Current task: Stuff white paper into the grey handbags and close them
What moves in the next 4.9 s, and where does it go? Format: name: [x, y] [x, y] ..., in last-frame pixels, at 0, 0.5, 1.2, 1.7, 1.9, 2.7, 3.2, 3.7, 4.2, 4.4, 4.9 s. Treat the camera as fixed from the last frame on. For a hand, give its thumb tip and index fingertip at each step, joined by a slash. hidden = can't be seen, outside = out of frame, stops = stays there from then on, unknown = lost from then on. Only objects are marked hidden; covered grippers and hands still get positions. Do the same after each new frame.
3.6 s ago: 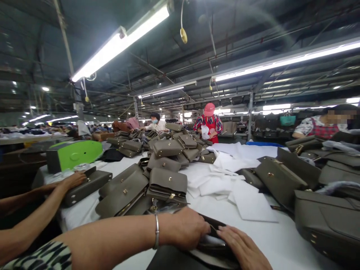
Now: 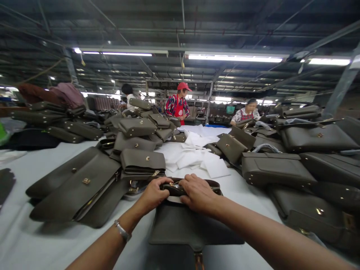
grey handbag with wrapped handle: [191, 212] [192, 218] [184, 214] [187, 218] [184, 216] [193, 219] [191, 217] [193, 217] [192, 204] [192, 198] [192, 195]
left hand: [166, 192]/[173, 185] [167, 192]/[170, 186] [164, 195]/[170, 182] [169, 192]/[168, 182] [170, 192]/[170, 186] [169, 195]/[167, 196] [169, 196]/[166, 198] [173, 189]/[173, 190] [170, 179]/[169, 180] [153, 173]/[161, 174] unknown
right hand: [182, 197]/[181, 190] [172, 188]/[178, 189] [167, 189]/[169, 188] [174, 188]/[170, 188] [173, 186]/[171, 186] [181, 186]/[179, 185] [206, 188]/[205, 188] [230, 195]/[222, 186] [219, 215]/[211, 188] [219, 187]/[213, 184] [215, 210]/[216, 182]

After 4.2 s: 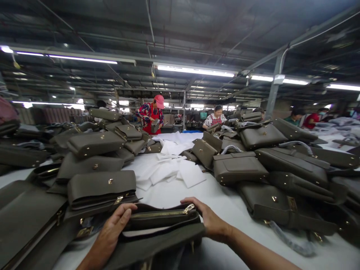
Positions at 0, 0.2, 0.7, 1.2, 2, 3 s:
grey handbag with wrapped handle: [160, 232] [161, 222] [161, 220] [201, 204] [243, 219] [242, 218]
grey handbag with wrapped handle: [278, 204] [278, 204] [278, 204] [278, 204] [278, 204] [302, 213]
left hand: [131, 207]/[134, 206] [109, 203]/[125, 199] unknown
right hand: [190, 237]/[183, 204] [189, 202]/[185, 199] [187, 231]/[188, 195] [220, 208]/[226, 201] [322, 223]/[313, 224] [312, 216]/[315, 214]

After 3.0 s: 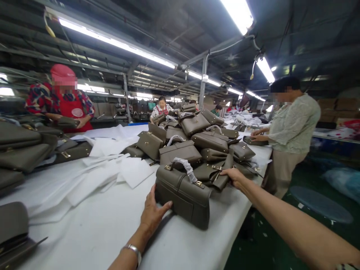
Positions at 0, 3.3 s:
grey handbag with wrapped handle: [183, 196] [199, 216]
grey handbag with wrapped handle: [217, 174] [238, 176]
right hand: [221, 174]/[222, 172] [227, 187]/[224, 181]

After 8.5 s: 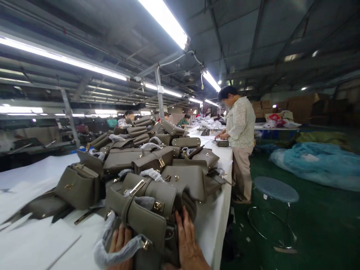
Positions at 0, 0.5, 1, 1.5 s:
grey handbag with wrapped handle: [141, 229] [143, 238] [145, 240] [147, 242]
left hand: [137, 249]/[137, 233] outside/[123, 241] unknown
right hand: [172, 250]/[177, 213] [201, 223]/[217, 201] unknown

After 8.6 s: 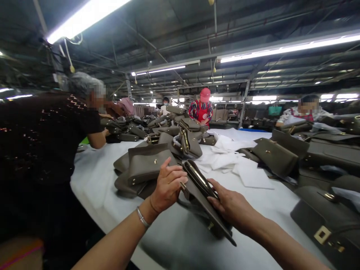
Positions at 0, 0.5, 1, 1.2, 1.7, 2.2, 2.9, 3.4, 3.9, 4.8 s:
grey handbag with gold clasp: [205, 199] [212, 212] [205, 209] [210, 211] [197, 205] [213, 202] [215, 213] [216, 212] [218, 213] [213, 212]
left hand: [183, 183]/[189, 183] [187, 184]/[190, 184] [157, 191]/[156, 183] [203, 247]/[207, 223] [194, 214]/[186, 197] [190, 174]/[190, 170] [186, 199]/[192, 184] [191, 193]/[190, 178] [191, 193]/[192, 178] [187, 196]/[204, 178]
right hand: [212, 198]/[207, 182] [217, 213]/[215, 212] [205, 216]/[212, 209] [209, 201]/[207, 200] [224, 193]/[211, 190] [216, 220]/[214, 224] [209, 204]/[204, 199] [194, 189]/[197, 193] [203, 190]/[208, 191] [247, 190]/[250, 206]

